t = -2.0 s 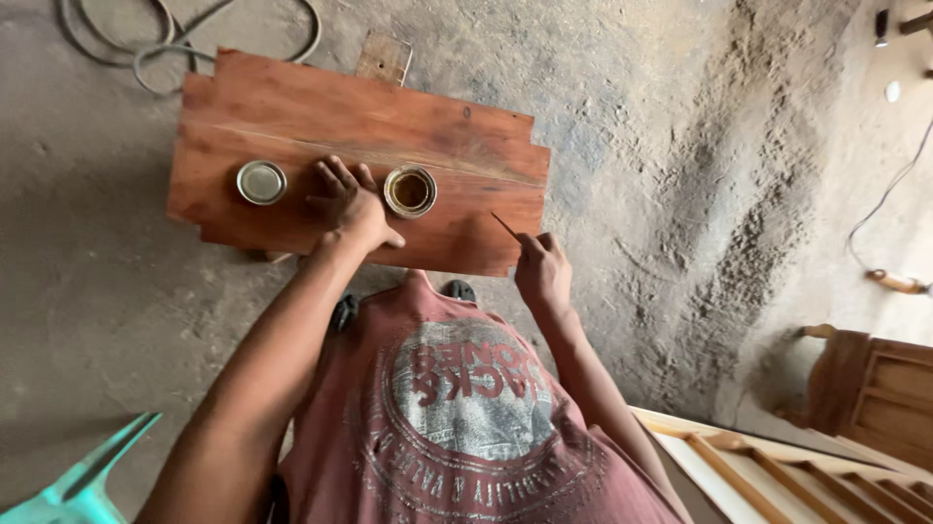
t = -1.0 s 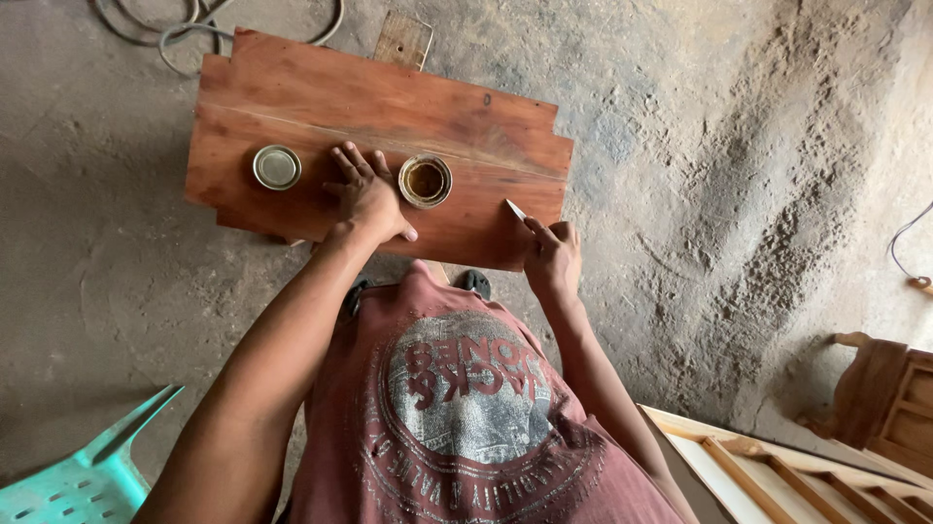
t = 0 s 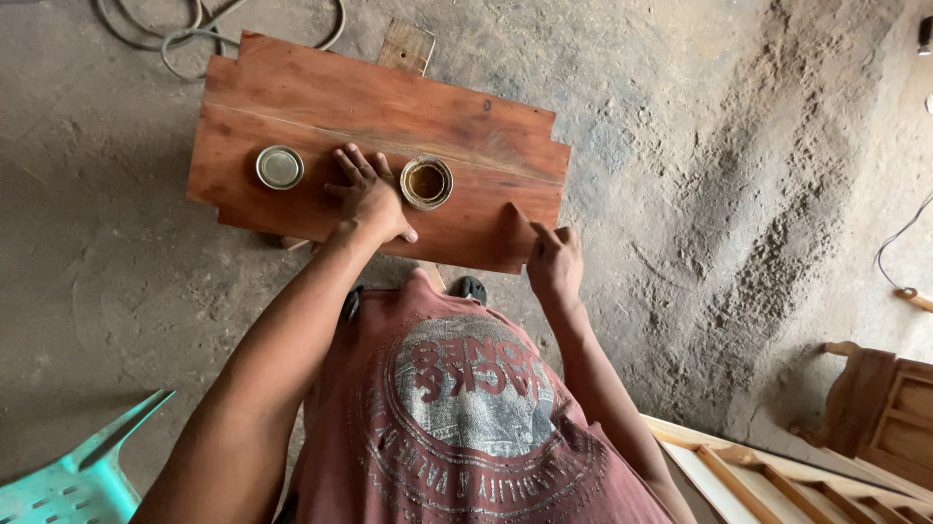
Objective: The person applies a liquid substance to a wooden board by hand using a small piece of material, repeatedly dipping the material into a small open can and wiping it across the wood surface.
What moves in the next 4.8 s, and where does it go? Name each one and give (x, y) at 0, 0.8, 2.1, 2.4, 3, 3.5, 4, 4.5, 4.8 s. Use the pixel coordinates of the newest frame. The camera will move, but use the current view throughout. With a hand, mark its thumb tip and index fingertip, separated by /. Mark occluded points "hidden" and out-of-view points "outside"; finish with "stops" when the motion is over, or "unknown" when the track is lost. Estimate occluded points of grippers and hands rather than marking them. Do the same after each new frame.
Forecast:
small knife with dark handle: (535, 229) (533, 203) (508, 225) (506, 224) (574, 230) (566, 206) stops
left hand: (412, 242)/(373, 149) (413, 241)/(371, 149) (413, 238)/(372, 148) (411, 239)/(371, 150) (413, 252)/(364, 164) (429, 248)/(360, 181) stops
right hand: (536, 240)/(527, 226) (537, 212)/(527, 198) (519, 230)/(509, 216) (516, 227)/(506, 217) (582, 246)/(576, 233) (569, 212)/(561, 201) (584, 209)/(574, 197) (574, 206)/(560, 199) (574, 203)/(561, 195)

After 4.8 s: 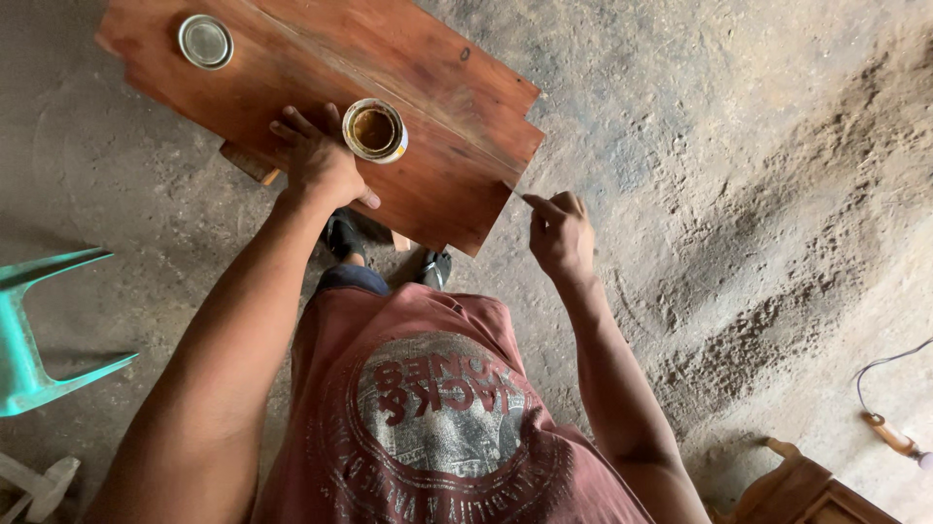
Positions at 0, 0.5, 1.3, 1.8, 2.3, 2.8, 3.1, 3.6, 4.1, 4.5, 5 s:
small open tin can: (375, 131) (375, 131) (375, 131) (375, 131) (375, 131) (375, 131) (375, 131) (375, 131) (375, 131) (375, 131) (400, 173)
small knife with dark handle: (536, 205) (528, 211) (544, 180) (547, 182) (548, 197) (498, 253) (509, 261) (498, 259) (495, 258) (541, 245) (540, 294)
left hand: (378, 204)/(325, 100) (379, 205)/(323, 101) (377, 208)/(321, 105) (375, 209)/(322, 107) (377, 210)/(323, 107) (373, 209)/(317, 108) (368, 212)/(321, 110) (371, 206)/(317, 101) (366, 200)/(312, 94) (360, 209)/(313, 126) (403, 210)/(390, 128)
right hand: (541, 210)/(530, 196) (537, 213)/(526, 202) (548, 191)/(537, 174) (548, 194)/(536, 180) (543, 206)/(534, 192) (503, 263)/(492, 246) (515, 270)/(500, 254) (505, 264)/(491, 250) (500, 263)/(487, 249) (544, 258)/(538, 241) (539, 309)/(540, 294)

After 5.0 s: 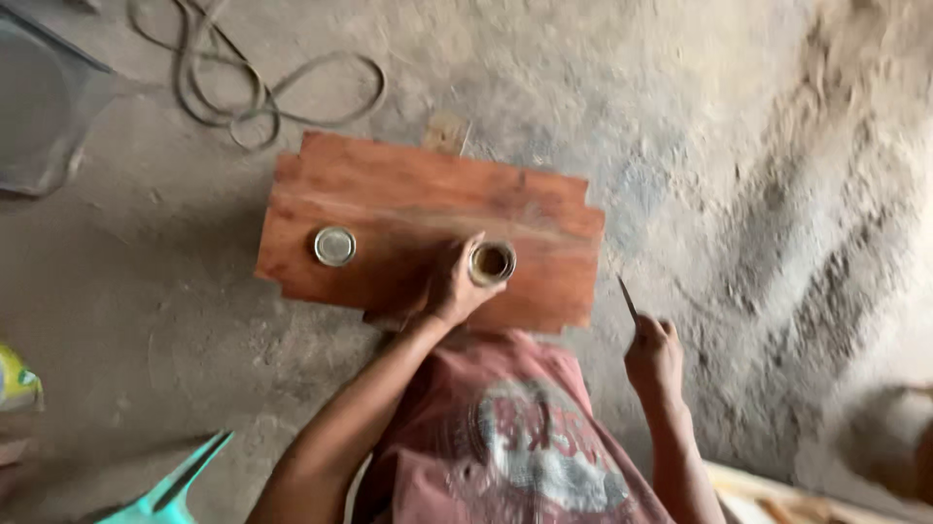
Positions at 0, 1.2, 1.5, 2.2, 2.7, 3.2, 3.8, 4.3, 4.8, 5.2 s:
small open tin can: (491, 262) (476, 230) stops
small knife with dark handle: (636, 314) (618, 220) (613, 207) (615, 207) (614, 208) (616, 212) (614, 188) stops
left hand: (499, 290)/(472, 232) (456, 284)/(431, 205) stops
right hand: (641, 327)/(636, 314) (627, 230)/(618, 218) (620, 218)/(612, 206) (617, 219)/(608, 207) (619, 221)/(610, 208) (627, 219)/(619, 207) (620, 203)/(615, 185) (618, 200)/(617, 183) (613, 197)/(612, 185) (621, 199)/(616, 184)

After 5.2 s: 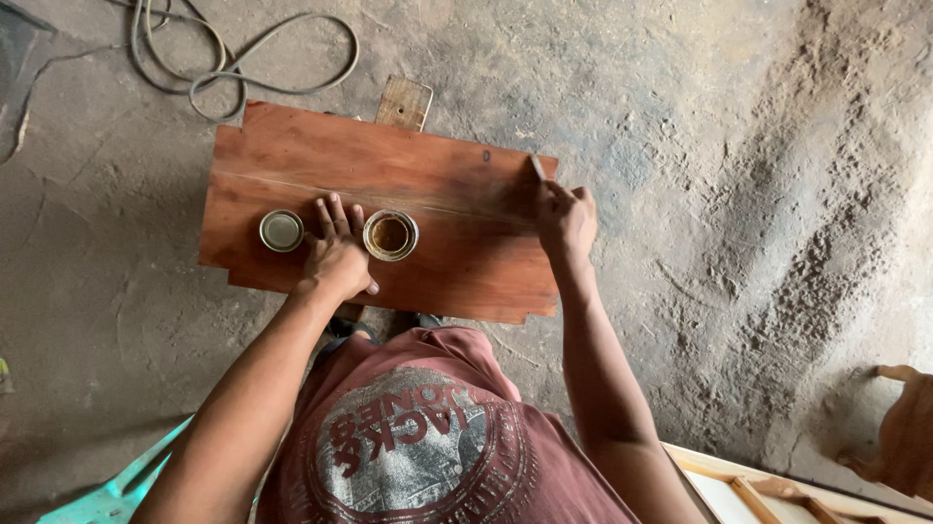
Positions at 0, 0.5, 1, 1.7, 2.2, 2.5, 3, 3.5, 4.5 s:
small open tin can: (391, 234) (391, 234) (391, 234) (391, 234) (391, 234) (391, 234) (391, 234) (391, 234) (270, 321)
round metal can lid: (281, 230) (281, 230) (281, 230) (281, 230) (269, 224) (255, 232) (364, 142) (408, 119) (408, 119)
small knife with dark handle: (547, 183) (566, 204) (560, 206) (478, 241) (454, 294) (422, 319) (410, 360) (433, 360) (304, 374)
left hand: (378, 291)/(353, 203) (376, 288)/(353, 200) (378, 288)/(355, 198) (362, 281)/(343, 213) (297, 254)/(272, 200) (272, 258)/(260, 217) (378, 173)/(366, 117) (364, 129)/(345, 73) (267, 345)/(249, 306)
right hand: (558, 199)/(554, 180) (568, 215)/(559, 202) (572, 218)/(565, 202) (490, 251)/(480, 238) (462, 309)/(456, 294) (426, 337)/(424, 319) (408, 381)/(412, 361) (430, 376)/(432, 356) (311, 398)/(304, 376)

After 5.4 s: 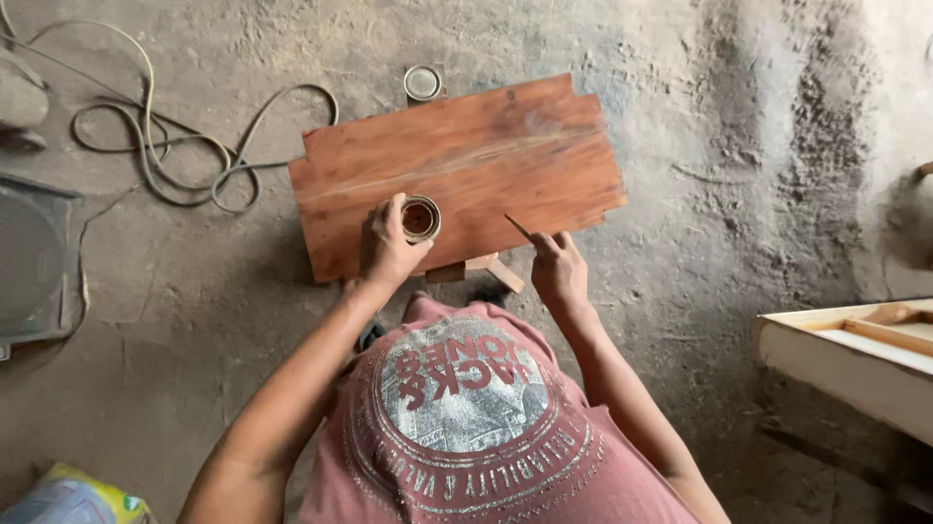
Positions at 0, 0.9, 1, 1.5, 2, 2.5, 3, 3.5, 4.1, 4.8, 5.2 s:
small open tin can: (418, 218) (422, 214) (424, 214) (423, 213) (422, 214) (423, 216) (424, 214) (422, 216) (421, 214) (423, 217) (381, 237)
small knife with dark handle: (532, 239) (516, 234) (515, 230) (516, 227) (526, 229) (526, 222) (547, 234) (552, 225) (568, 240) (531, 243) (467, 251)
left hand: (431, 235)/(405, 192) (434, 240)/(412, 194) (435, 239)/(413, 193) (435, 239)/(411, 193) (434, 240)/(409, 195) (433, 241)/(410, 196) (434, 239)/(411, 195) (433, 241)/(408, 195) (432, 242)/(406, 196) (436, 251)/(405, 190) (400, 259)/(363, 217)
right hand: (543, 249)/(532, 236) (521, 245)/(514, 232) (518, 244)/(513, 230) (520, 239)/(516, 223) (530, 243)/(527, 228) (526, 231)/(525, 219) (548, 249)/(544, 232) (555, 238)/(552, 224) (571, 255)/(565, 242) (534, 251)/(525, 240) (476, 266)/(464, 248)

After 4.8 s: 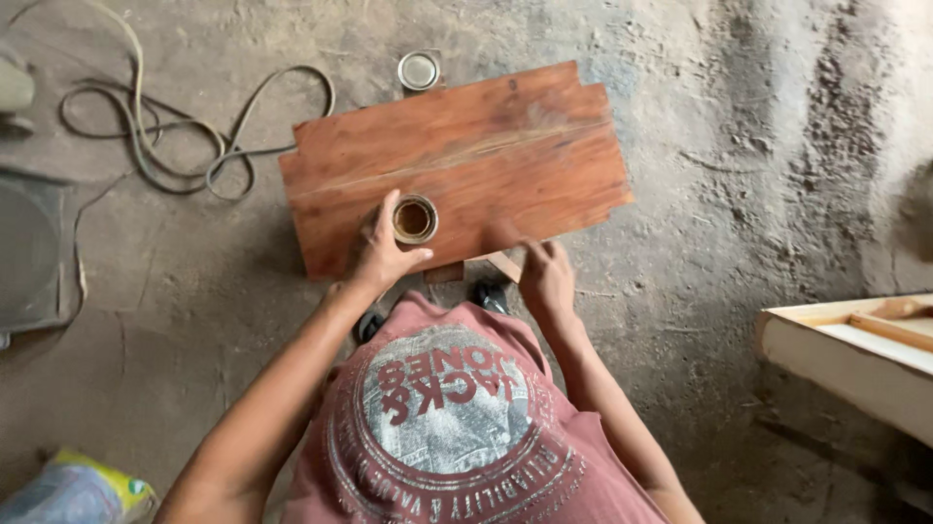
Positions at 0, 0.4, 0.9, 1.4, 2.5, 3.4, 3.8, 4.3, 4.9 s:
small open tin can: (413, 220) (370, 241) (342, 260) (343, 261) (360, 265) (281, 294) (292, 294) stops
small knife with dark handle: (526, 245) (460, 252) (456, 262) (450, 257) (444, 259) (472, 238) (457, 231) (459, 223) (450, 221)
left hand: (428, 252)/(394, 191) (389, 261)/(350, 219) (364, 279)/(320, 240) (367, 281)/(319, 242) (377, 285)/(340, 243) (313, 308)/(252, 281) (324, 311)/(266, 276) stops
right hand: (529, 252)/(520, 241) (469, 268)/(457, 250) (464, 272)/(455, 261) (461, 265)/(448, 256) (455, 275)/(441, 258) (488, 244)/(477, 237) (465, 235)/(457, 227) (466, 233)/(455, 222) (456, 235)/(446, 221)

